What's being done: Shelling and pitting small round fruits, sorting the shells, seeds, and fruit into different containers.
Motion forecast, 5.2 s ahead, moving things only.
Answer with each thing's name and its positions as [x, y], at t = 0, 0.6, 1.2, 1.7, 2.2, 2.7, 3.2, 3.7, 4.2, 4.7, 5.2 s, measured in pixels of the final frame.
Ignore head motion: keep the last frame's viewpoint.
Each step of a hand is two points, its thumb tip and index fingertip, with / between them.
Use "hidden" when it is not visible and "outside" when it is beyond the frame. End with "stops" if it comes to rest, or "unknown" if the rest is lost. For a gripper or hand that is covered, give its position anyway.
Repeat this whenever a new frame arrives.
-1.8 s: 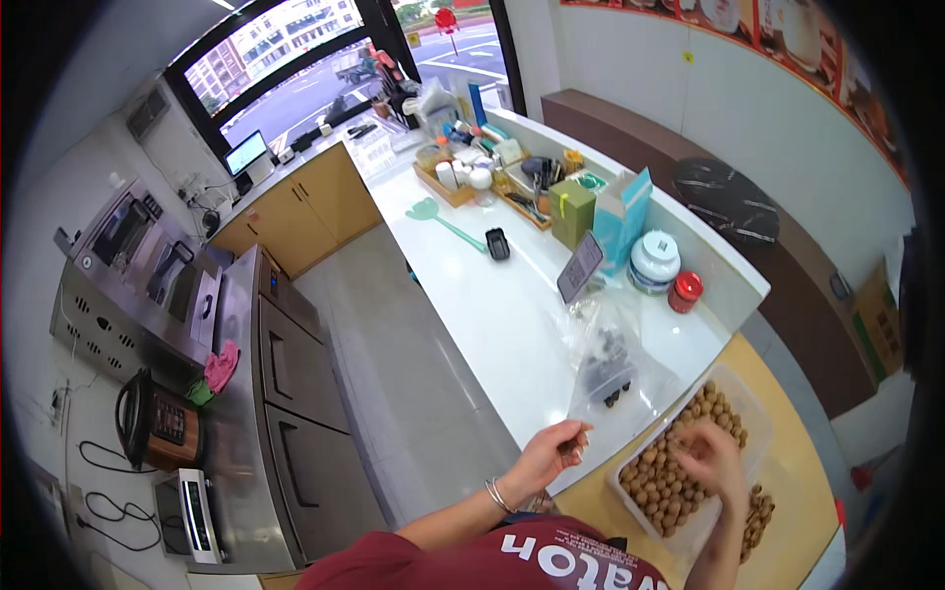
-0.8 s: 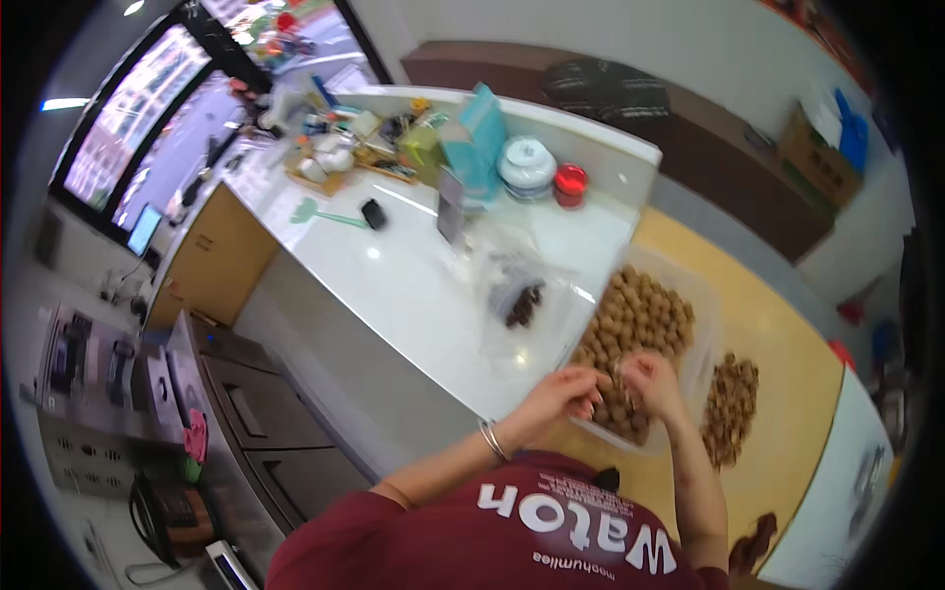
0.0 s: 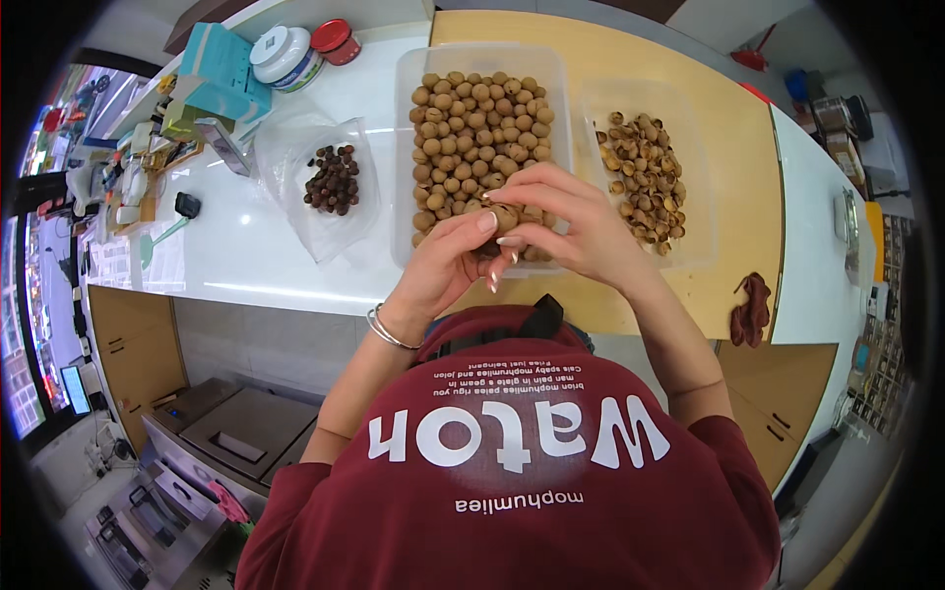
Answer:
dried longan fruit: [503, 218] [505, 219] [501, 208] [484, 232] [380, 230] hidden hidden hidden hidden hidden hidden
dried longan fruit: hidden hidden hidden hidden hidden [477, 168] [480, 201] [470, 195] [463, 214] [479, 202] [459, 214]
left hand: [482, 214]/[507, 230] [491, 219]/[504, 219] [479, 204]/[493, 202] [476, 206]/[503, 204] [374, 199]/[401, 193] [428, 196]/[448, 190] [460, 199]/[472, 192] [452, 195]/[473, 189] [443, 183]/[474, 184] [458, 192]/[480, 189] [473, 199]/[492, 184]
right hand: [519, 230]/[505, 193] [511, 234]/[496, 202] [515, 219]/[497, 185] [515, 233]/[488, 206] [550, 180]/[537, 151] [492, 188]/[488, 166] [488, 220]/[467, 186] [494, 202]/[476, 180] [490, 226]/[471, 202] [490, 225]/[477, 188] [504, 218]/[476, 188]

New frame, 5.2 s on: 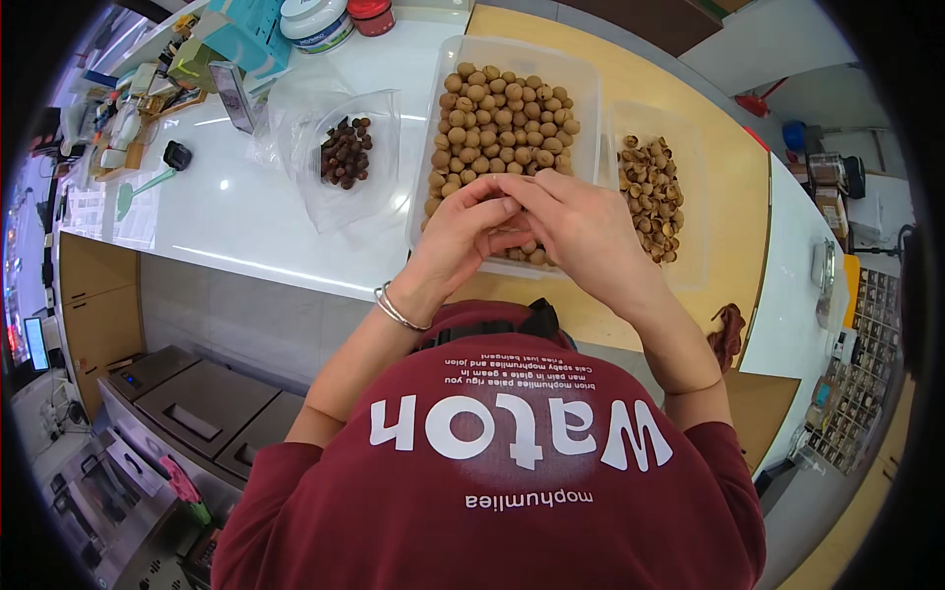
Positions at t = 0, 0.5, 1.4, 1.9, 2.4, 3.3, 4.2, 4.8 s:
dried longan fruit: [485, 209] [463, 218] [467, 210] hidden hidden hidden hidden hidden
dried longan fruit: hidden hidden [490, 171] [508, 190] [506, 191] [494, 201] [466, 209] hidden
dried longan fruit: hidden hidden hidden hidden hidden hidden [486, 164] [511, 202]
left hand: [506, 196]/[524, 185] [461, 195]/[487, 191] [459, 172]/[486, 173] [494, 188]/[503, 180] [491, 184]/[509, 181] [481, 173]/[506, 178] [460, 168]/[481, 165] [503, 198]/[510, 200]
right hand: [537, 221]/[517, 187] [644, 215]/[641, 179] [504, 185]/[491, 150] [516, 210]/[505, 167] [538, 189]/[525, 178] [550, 210]/[539, 176] [492, 168]/[489, 143] [517, 210]/[504, 185]

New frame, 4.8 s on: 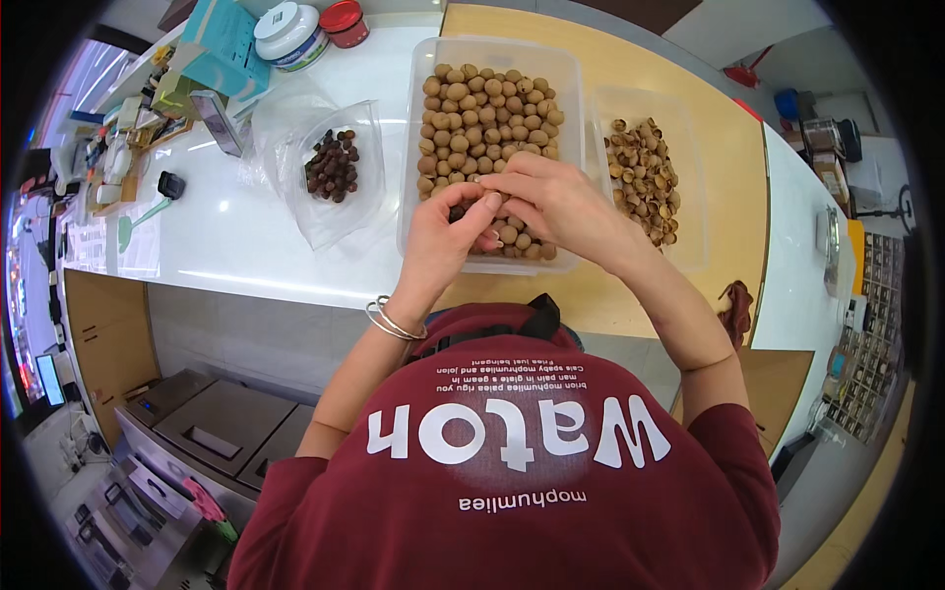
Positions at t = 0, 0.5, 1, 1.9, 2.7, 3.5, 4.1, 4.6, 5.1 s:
dried longan fruit: hidden hidden hidden hidden hidden [489, 155] [502, 189] [506, 196] [513, 199]
left hand: [491, 197]/[499, 197] [479, 185]/[498, 188] [488, 192]/[500, 192] [486, 190]/[497, 183] [319, 145]/[323, 139] [451, 152]/[488, 145] [475, 172]/[512, 171] [483, 176]/[521, 181] [498, 190]/[515, 203]
right hand: [506, 208]/[490, 185] [520, 177]/[500, 171] [503, 199]/[493, 195] [517, 209]/[503, 184] [615, 138]/[621, 114] [497, 169]/[479, 132] [502, 208]/[497, 165] [503, 217]/[491, 172] [515, 211]/[501, 177]

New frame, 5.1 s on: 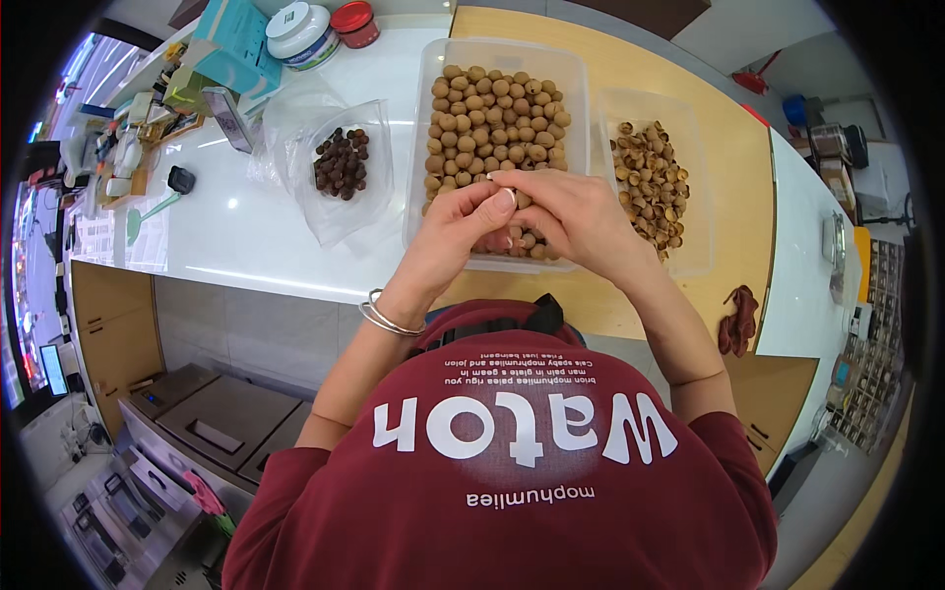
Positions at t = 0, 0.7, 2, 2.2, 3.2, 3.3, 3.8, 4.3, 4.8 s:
left hand: [504, 189]/[521, 203] [497, 182]/[523, 200] [496, 180]/[508, 181] [496, 181]/[509, 180] [462, 171]/[498, 167] [444, 163]/[489, 154] [597, 235]/[606, 206] [373, 204]/[404, 187] [377, 232]/[406, 225]
right hand: [520, 210]/[506, 176] [552, 162]/[531, 156] [522, 203]/[512, 183] [519, 214]/[511, 189] [507, 213]/[507, 201] [501, 209]/[500, 199] [667, 144]/[670, 134] [485, 171]/[484, 158] [447, 188]/[439, 169]

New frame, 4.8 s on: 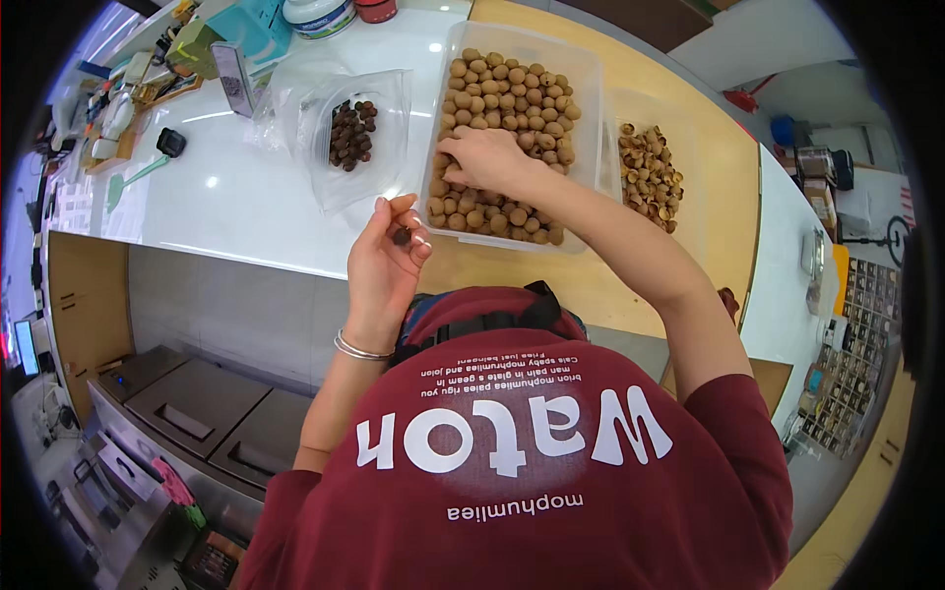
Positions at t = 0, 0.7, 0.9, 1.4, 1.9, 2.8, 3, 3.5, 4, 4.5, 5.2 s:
dried longan fruit: hidden [513, 181] [504, 182] [477, 188] [513, 210] [521, 169] [523, 160] [522, 178] [523, 156] [535, 162] [461, 198]
left hand: [383, 203]/[413, 199] [502, 180]/[508, 173] [495, 180]/[504, 179] [487, 151]/[503, 160] [516, 178]/[528, 180] [531, 185]/[514, 177] [511, 165]/[507, 177] [525, 177]/[528, 185] [512, 150]/[531, 158] [512, 145]/[536, 147] [454, 160]/[479, 180]
right hand: [450, 170]/[443, 150] [517, 200]/[513, 173] [508, 198]/[499, 166] [503, 206]/[502, 167] [544, 216]/[536, 188] [556, 142]/[524, 147] [525, 171]/[517, 155] [528, 191]/[520, 168] [548, 147]/[527, 142] [562, 165]/[559, 152] [521, 137]/[517, 125]

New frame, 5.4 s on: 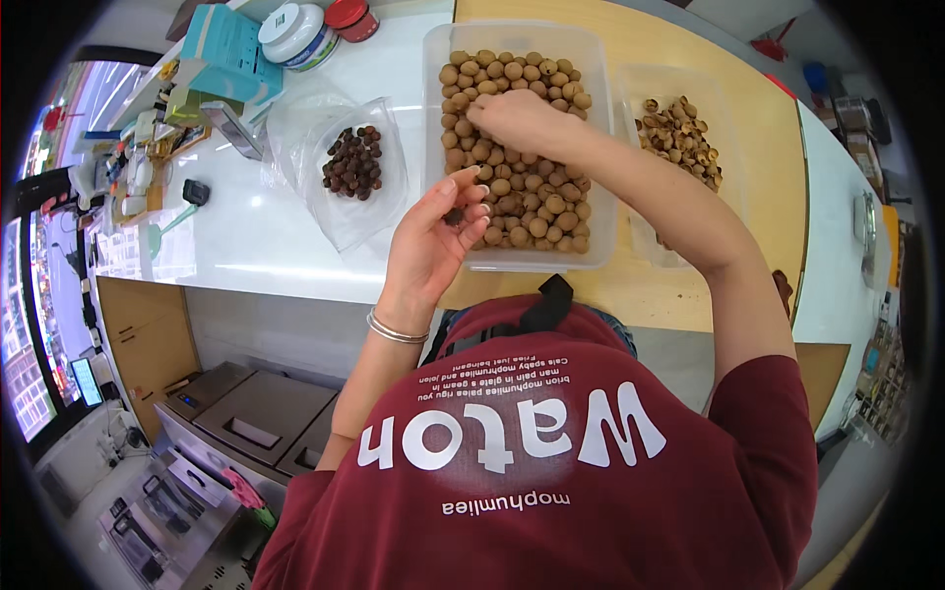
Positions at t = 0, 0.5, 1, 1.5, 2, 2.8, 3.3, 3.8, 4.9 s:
dried longan fruit: hidden [505, 173] [511, 177] [494, 207] [446, 217] [420, 223] [466, 230] [440, 210] hidden
dried longan fruit: hidden hidden hidden hidden hidden hidden [495, 197] [534, 148] hidden
left hand: [444, 184]/[471, 177] [483, 167]/[504, 166] [485, 170]/[498, 169] [483, 168]/[499, 171] [434, 177]/[461, 172] [405, 182]/[434, 174] [465, 184]/[495, 191] [424, 164]/[453, 160] [504, 187]/[523, 182]
right hand: [492, 133]/[476, 119] [509, 193]/[499, 152] [520, 191]/[503, 156] [527, 207]/[501, 180] [578, 141]/[569, 107] [509, 167]/[509, 164] [504, 214]/[495, 184] [549, 165]/[542, 155] [537, 203]/[535, 168]

